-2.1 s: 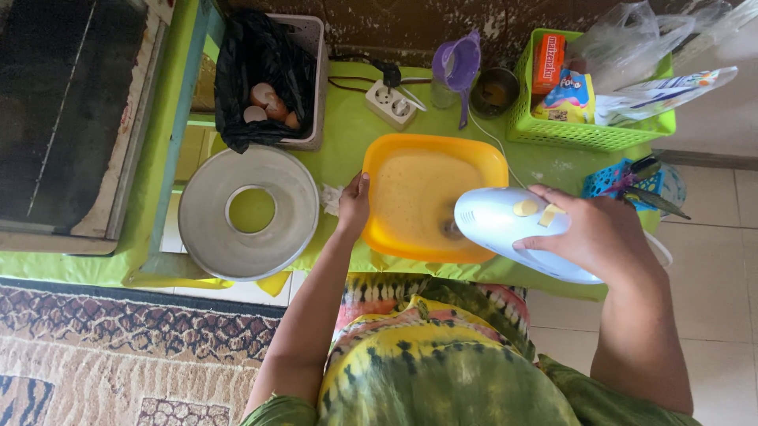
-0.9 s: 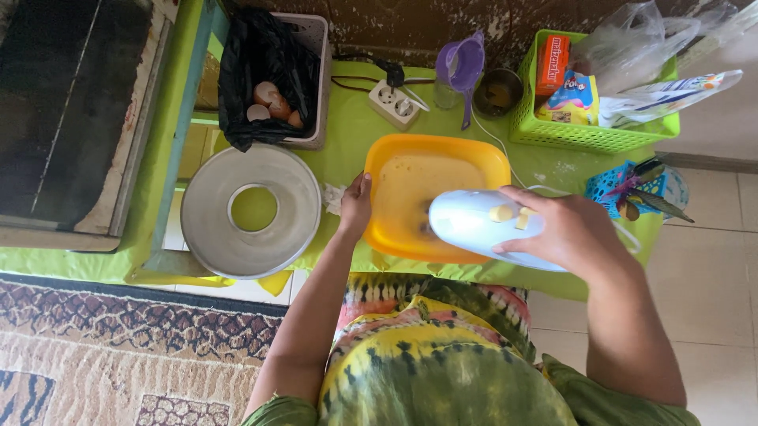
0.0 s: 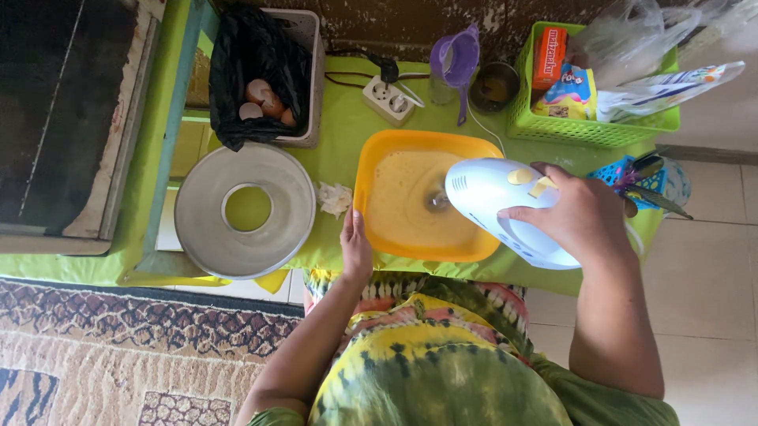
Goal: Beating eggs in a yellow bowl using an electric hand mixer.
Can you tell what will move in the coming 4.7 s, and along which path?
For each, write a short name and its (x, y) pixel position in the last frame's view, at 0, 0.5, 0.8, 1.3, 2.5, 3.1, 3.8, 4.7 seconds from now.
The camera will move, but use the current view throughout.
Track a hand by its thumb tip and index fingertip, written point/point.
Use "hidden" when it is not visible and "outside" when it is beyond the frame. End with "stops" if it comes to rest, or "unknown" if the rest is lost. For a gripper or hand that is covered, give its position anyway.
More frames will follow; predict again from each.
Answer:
white electric hand mixer: (512, 207) (459, 200) (456, 214) (499, 216) (457, 219) (510, 218) (453, 187) (447, 186)
left hand: (356, 214)/(361, 202) (346, 189)/(350, 179) (340, 191)/(348, 182) (324, 197)/(320, 189) (345, 180)/(352, 175) stops
right hand: (504, 217)/(535, 176) (456, 218)/(479, 167) (455, 230)/(470, 177) (491, 226)/(519, 179) (462, 245)/(466, 186) (506, 228)/(533, 182) (450, 201)/(472, 149) (439, 199)/(463, 150)

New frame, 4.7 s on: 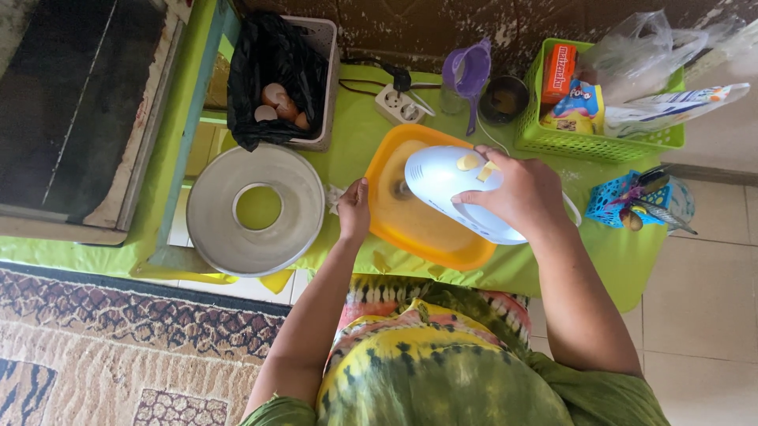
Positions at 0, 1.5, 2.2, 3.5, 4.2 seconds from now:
white electric hand mixer: (465, 189) (527, 208) (533, 239) (524, 244) (525, 248)
right hand: (457, 201)/(482, 154) (519, 216)/(548, 181) (528, 252)/(556, 203) (540, 269)/(561, 225) (549, 279)/(574, 234)

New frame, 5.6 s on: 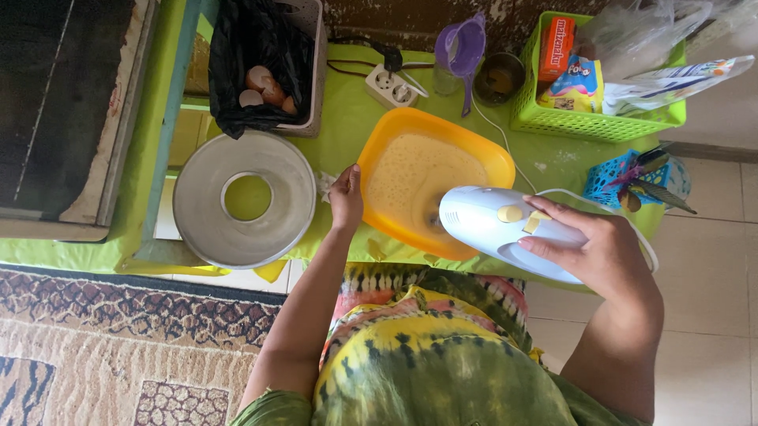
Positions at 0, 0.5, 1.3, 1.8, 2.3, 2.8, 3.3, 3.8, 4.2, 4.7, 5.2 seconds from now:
white electric hand mixer: (507, 228) (513, 229) (521, 230) (508, 230) (476, 221) (452, 201) (467, 176) (515, 188) (540, 215) (526, 230) (509, 229)
right hand: (529, 250)/(532, 204) (536, 247)/(541, 201) (543, 251)/(549, 204) (528, 253)/(534, 206) (490, 241)/(495, 197) (462, 216)/(469, 172) (479, 176)/(491, 145) (529, 189)/(550, 154) (556, 219)/(577, 181) (545, 245)/(556, 200) (528, 251)/(534, 201)

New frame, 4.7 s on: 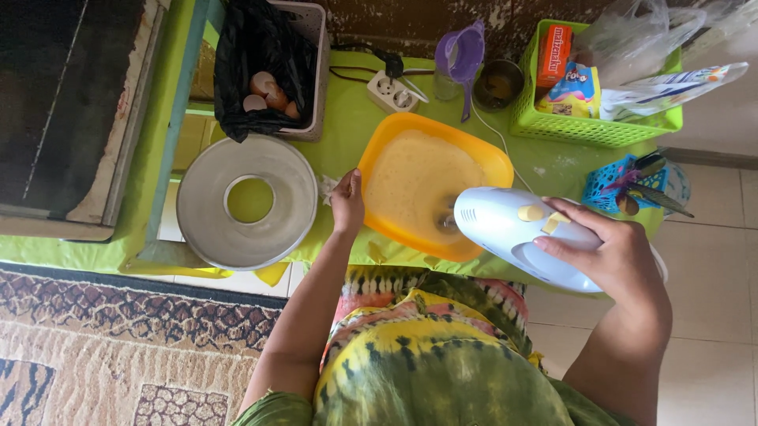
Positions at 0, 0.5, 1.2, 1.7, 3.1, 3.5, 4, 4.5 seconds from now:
white electric hand mixer: (525, 232) (508, 231) (465, 213) (454, 186) (449, 145) (434, 130) (460, 140) (538, 164)
yellow plastic mixing bowl: (435, 187) (434, 187) (435, 187) (436, 187) (425, 184) (408, 178) (420, 186) (444, 184)
left hand: (357, 175)/(361, 172) (357, 175)/(361, 172) (358, 172)/(365, 170) (357, 174)/(366, 170) (351, 178)/(354, 174) (336, 164)/(342, 162) (349, 176)/(355, 175) (372, 177)/(377, 174)
right hand: (543, 248)/(554, 203) (526, 253)/(532, 204) (479, 235)/(481, 189) (469, 211)/(469, 165) (465, 165)/(462, 120) (447, 150)/(444, 109) (475, 156)/(472, 117) (557, 179)/(563, 134)

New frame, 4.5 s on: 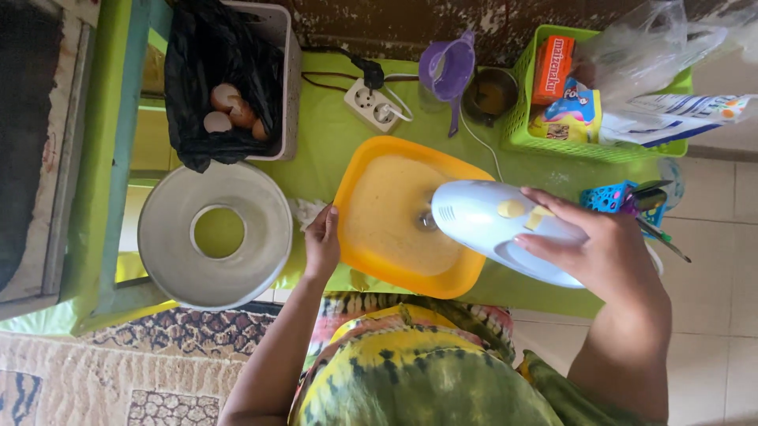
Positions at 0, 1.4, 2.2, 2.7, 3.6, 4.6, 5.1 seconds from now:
white electric hand mixer: (505, 227) (455, 284) (474, 283) (498, 257) (479, 246) (529, 286) (524, 292)
right hand: (524, 247)/(532, 196) (478, 314)/(477, 261) (498, 311)/(496, 257) (511, 266)/(532, 225) (486, 251)/(504, 209) (543, 300)/(561, 253) (544, 316)/(555, 264)

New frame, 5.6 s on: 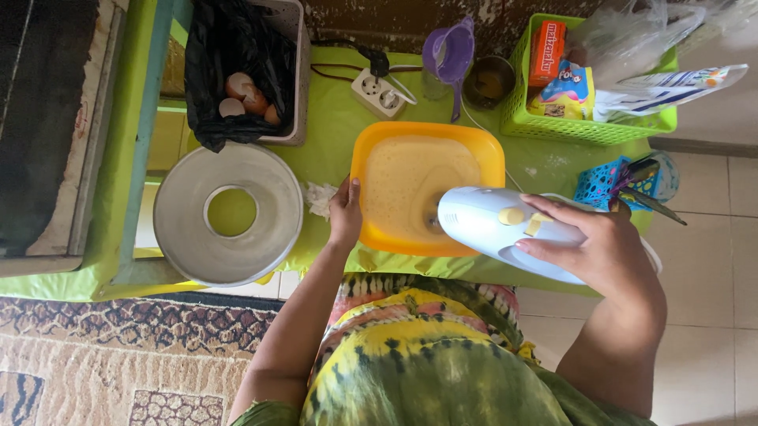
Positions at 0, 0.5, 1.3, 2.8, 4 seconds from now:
white electric hand mixer: (508, 230) (469, 223) (506, 220) (455, 212) (478, 188)
right hand: (527, 249)/(531, 200) (487, 246)/(484, 196) (529, 243)/(528, 193) (469, 236)/(467, 186) (487, 193)/(497, 153)

